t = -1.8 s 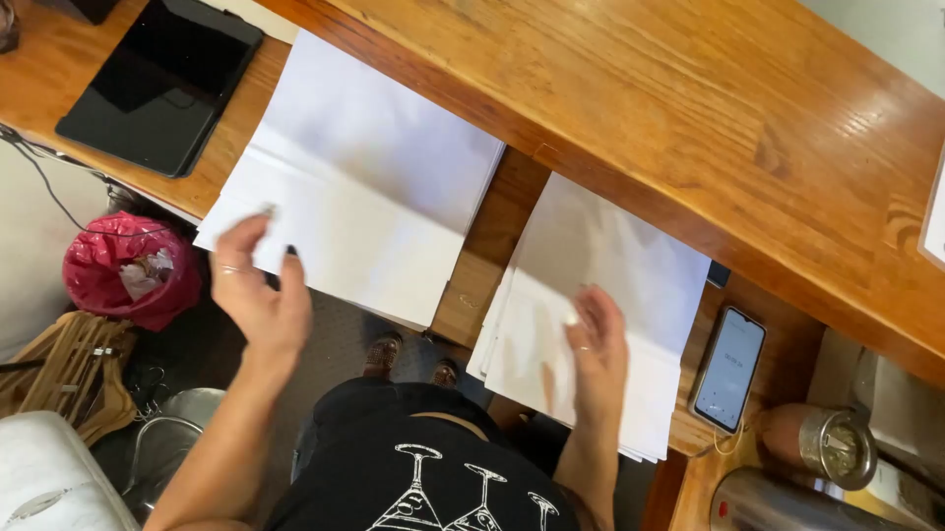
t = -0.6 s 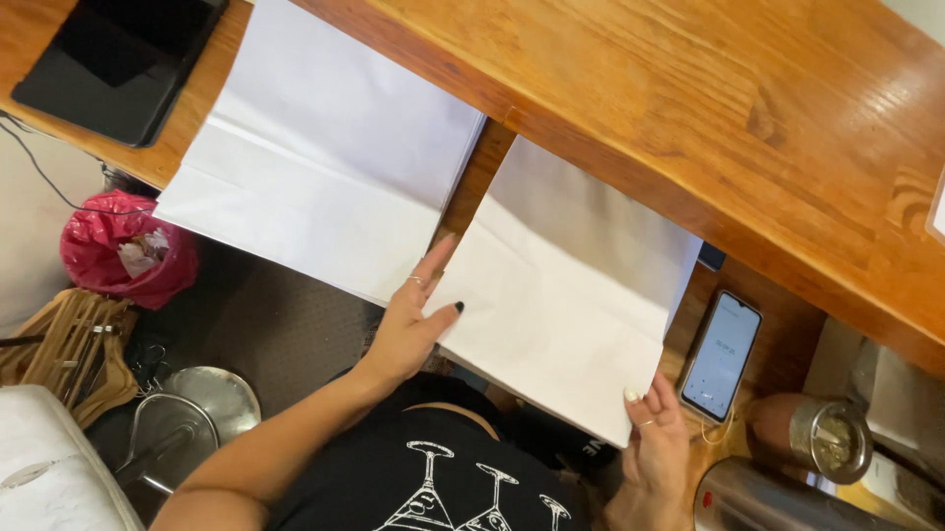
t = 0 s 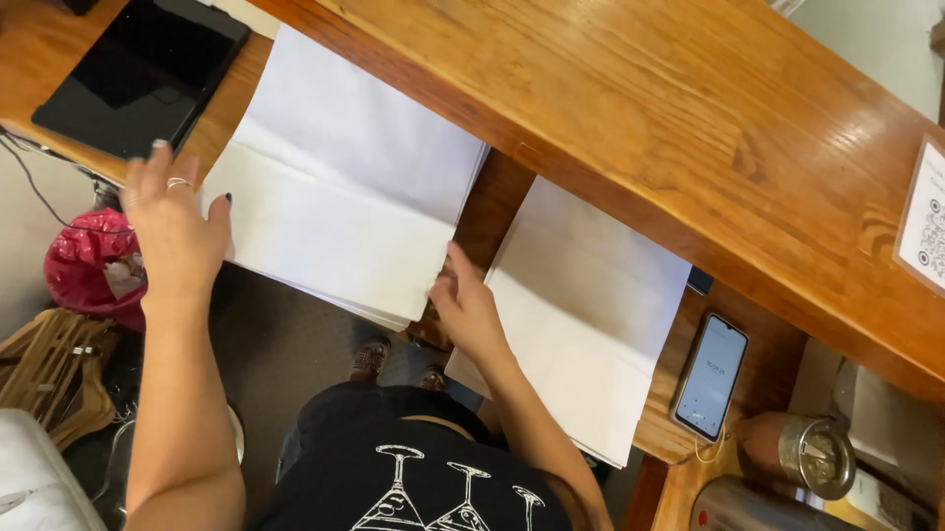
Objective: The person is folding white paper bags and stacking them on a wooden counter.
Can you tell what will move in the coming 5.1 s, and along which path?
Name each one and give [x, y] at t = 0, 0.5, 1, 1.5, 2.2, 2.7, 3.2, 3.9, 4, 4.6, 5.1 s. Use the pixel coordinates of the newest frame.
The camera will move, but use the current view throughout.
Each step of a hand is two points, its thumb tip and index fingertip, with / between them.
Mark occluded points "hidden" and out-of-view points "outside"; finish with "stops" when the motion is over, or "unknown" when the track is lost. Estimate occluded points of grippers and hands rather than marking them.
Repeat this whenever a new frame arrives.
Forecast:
white paper bag: [347, 184] [326, 188] stops
white paper bag: [579, 317] [570, 313] [570, 317] [359, 193] [316, 183] stops
white paper bag: hidden hidden hidden [582, 317] [571, 312] [576, 320] [488, 279] [343, 199] [357, 204] [579, 329] [591, 323]
stack of white paper bags: [347, 189] [347, 189] [347, 189] [347, 189] [347, 189] [347, 189] [347, 189] [335, 200] [350, 205] [580, 328] [596, 327]
left hand: [218, 201]/[187, 160] [479, 392]/[490, 303] [478, 335]/[469, 277] [237, 237]/[211, 176] [490, 388]/[493, 302] [499, 379]/[509, 313] [378, 287]/[386, 267] [278, 158]/[270, 119] [295, 176]/[290, 135] [514, 289]/[514, 248] [516, 330]/[498, 283]
right hand: [438, 281]/[452, 244] [611, 389]/[651, 382] [639, 408]/[655, 388] [468, 289]/[491, 249] [607, 382]/[659, 375] [637, 409]/[652, 394] [563, 335]/[578, 312] [437, 261]/[480, 218] [453, 268]/[494, 229] [657, 395]/[676, 371] [654, 402]/[666, 381]

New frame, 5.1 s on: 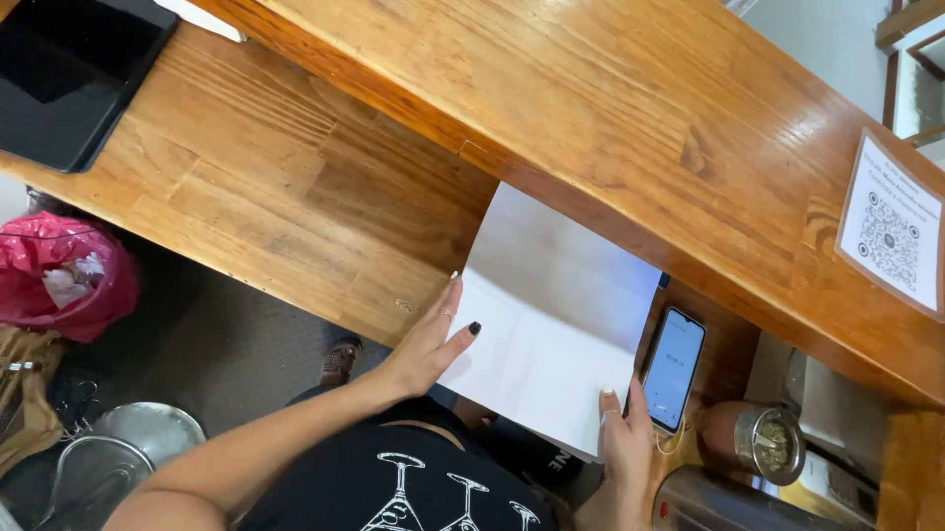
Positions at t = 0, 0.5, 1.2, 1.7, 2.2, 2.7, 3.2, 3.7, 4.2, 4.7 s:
white paper bag: hidden hidden hidden hidden hidden [502, 330] [502, 330] [546, 302] [531, 333] [369, 258]
white paper bag: [252, 180] [252, 180] [252, 180] [252, 180] [546, 303] [384, 249] [300, 184] stops
white paper bag: [549, 317] [556, 324] [300, 185] [289, 185] [289, 185] [289, 185] hidden hidden hidden hidden
left hand: [474, 327]/[457, 280] [468, 336]/[469, 271] [176, 196]/[163, 168] [405, 314]/[386, 244] [471, 357]/[497, 299] [265, 242]/[243, 216] [322, 266]/[313, 233] [482, 383]/[485, 309] [461, 335]/[444, 265] [281, 266]/[273, 212]
right hand: [613, 392]/[625, 370] [615, 401]/[641, 382] [367, 320]/[377, 264] [561, 337]/[610, 317] [600, 400]/[632, 384] [476, 331]/[502, 298] [465, 318]/[477, 284] [577, 391]/[620, 383] [588, 402]/[618, 388] [479, 313]/[527, 272]

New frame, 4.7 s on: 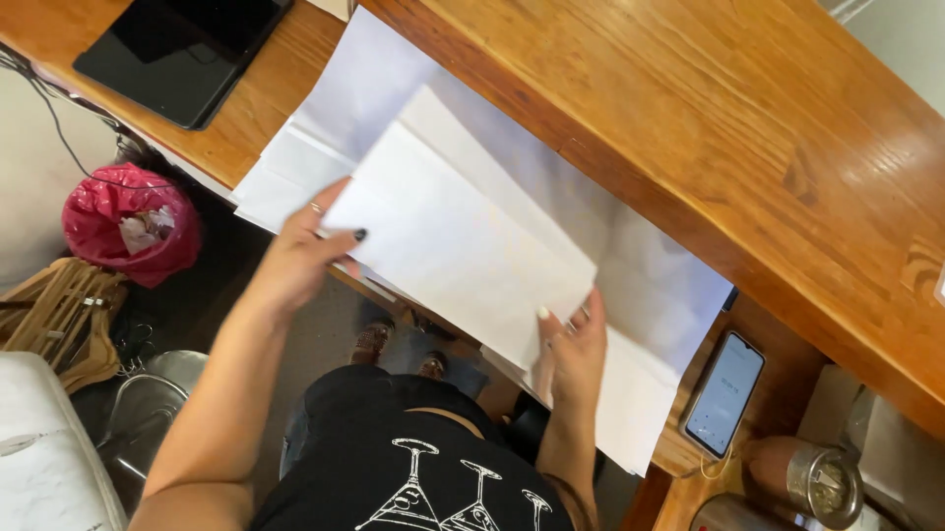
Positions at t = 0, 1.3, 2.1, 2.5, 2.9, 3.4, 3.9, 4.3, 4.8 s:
white paper bag: [461, 239] [375, 155] [375, 155] hidden hidden hidden hidden hidden hidden
white paper bag: [650, 339] [618, 316] [519, 284] [402, 174] [394, 166] [394, 166] [394, 166] [394, 166] hidden
white paper bag: hidden hidden [612, 321] [612, 321] [612, 321] [604, 317] [615, 320] [578, 337] [433, 193]
left hand: [359, 238]/[357, 186] [525, 378]/[540, 307] [423, 270]/[446, 209] [283, 187]/[272, 143] [406, 353]/[466, 283] [485, 347]/[489, 270] [529, 344]/[536, 296] [504, 293]/[492, 246] [318, 221]/[298, 183]
right hand: [537, 308]/[588, 275] [619, 422]/[669, 413] [591, 348]/[603, 324] [443, 267]/[464, 224] [512, 298]/[532, 265] [621, 425]/[666, 424] [629, 434]/[662, 422] [618, 422]/[646, 403] [502, 309]/[543, 275]

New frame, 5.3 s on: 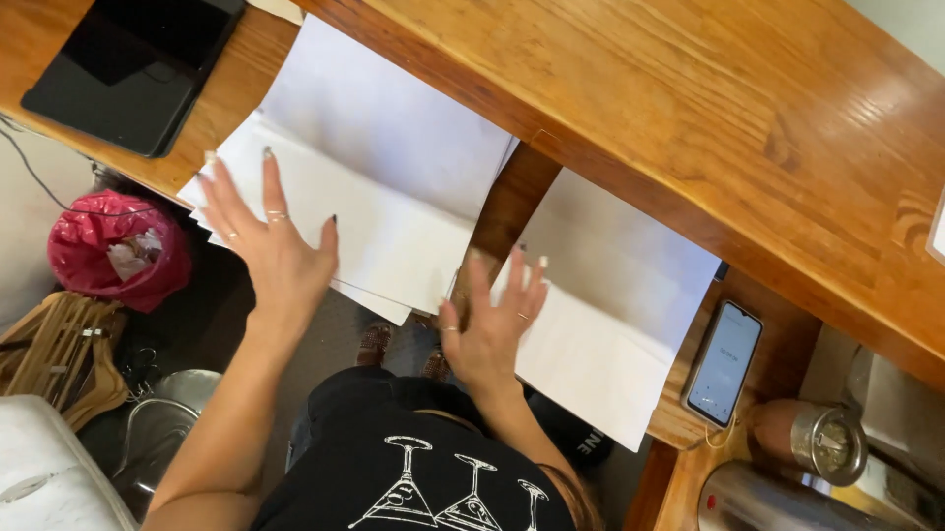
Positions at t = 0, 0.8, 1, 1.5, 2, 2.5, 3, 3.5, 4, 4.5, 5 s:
white paper bag: [608, 307] [609, 307] [612, 311] [575, 300] [350, 169] [340, 172] [340, 172] [340, 172] hidden hidden hidden
white paper bag: hidden hidden hidden hidden [603, 304] [603, 304] [607, 306] [446, 238] [338, 169] stops
white paper bag: hidden hidden hidden hidden hidden hidden hidden [624, 320] [624, 320] [608, 306] [550, 289]
left hand: [327, 219]/[269, 156] [523, 349]/[523, 287] [514, 346]/[510, 290] [471, 319]/[486, 262] [232, 206]/[232, 165] [484, 325]/[495, 264] [516, 360]/[528, 297] [311, 247]/[321, 203] [375, 258]/[362, 211] [525, 382]/[530, 308] [417, 278]/[439, 254]
right hand: [447, 299]/[472, 259] [643, 399]/[670, 387] [659, 405]/[712, 410] [632, 407]/[657, 380] [438, 293]/[442, 252] [596, 364]/[641, 345] [642, 416]/[688, 405] [506, 331]/[547, 293] [469, 304]/[488, 267] [634, 406]/[665, 397] [596, 381]/[636, 357]

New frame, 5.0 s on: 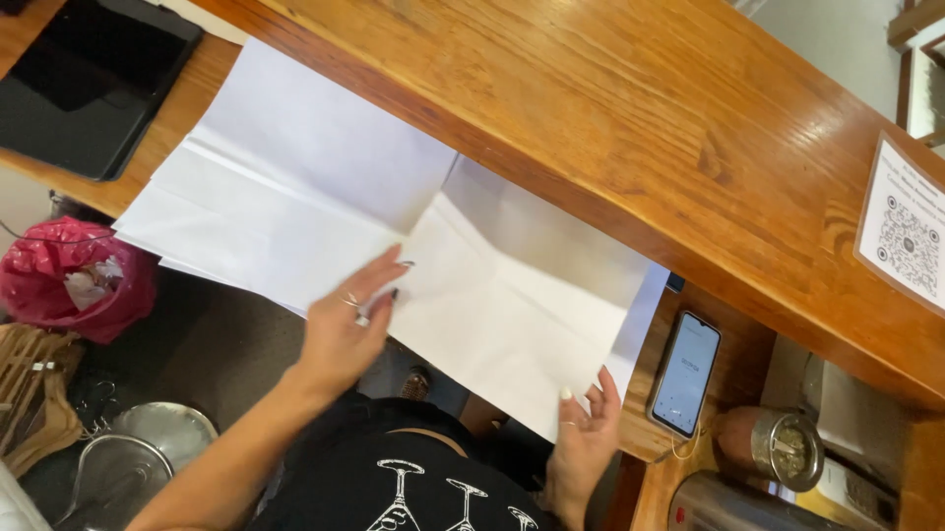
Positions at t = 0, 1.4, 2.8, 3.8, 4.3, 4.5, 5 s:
white paper bag: [509, 302] [305, 188] stops
white paper bag: hidden [554, 315] [349, 221] [526, 311] [535, 305] stops
stack of white paper bags: [283, 183] [283, 183] [342, 222] [530, 308] [541, 306] stops
left hand: [382, 294]/[403, 269] [468, 330]/[462, 271] [284, 170]/[275, 108] [402, 346]/[419, 273] [435, 330]/[422, 283] [448, 341]/[433, 284] [422, 329]/[423, 281]
right hand: [563, 395]/[602, 370] [598, 404]/[605, 388] [456, 288]/[481, 259] [656, 438]/[657, 406] [602, 412]/[636, 404] [600, 409]/[608, 396] [599, 422]/[628, 400]

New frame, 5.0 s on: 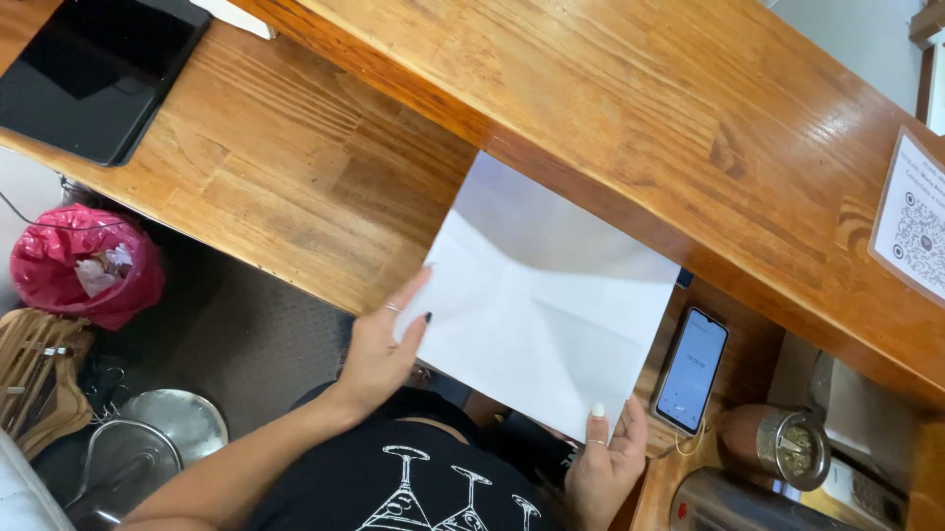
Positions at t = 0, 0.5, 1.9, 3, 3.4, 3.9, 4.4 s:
white paper bag: hidden hidden hidden [535, 292] [541, 292] [501, 317] [336, 213]
white paper bag: [305, 177] [305, 177] [518, 305] [292, 177] [292, 177] [292, 177] hidden
white paper bag: [534, 298] [315, 185] [298, 174] hidden hidden hidden hidden
left hand: [422, 318]/[423, 270] [190, 210]/[173, 172] [405, 308]/[403, 268] [205, 202]/[124, 147] [464, 381]/[451, 297] [422, 310]/[377, 237] [199, 222]/[148, 192]
right hand: [599, 413]/[628, 391] [530, 367]/[547, 327] [581, 406]/[614, 368] [599, 398]/[643, 384] [593, 405]/[634, 386] [580, 401]/[599, 375] [520, 376]/[524, 340]

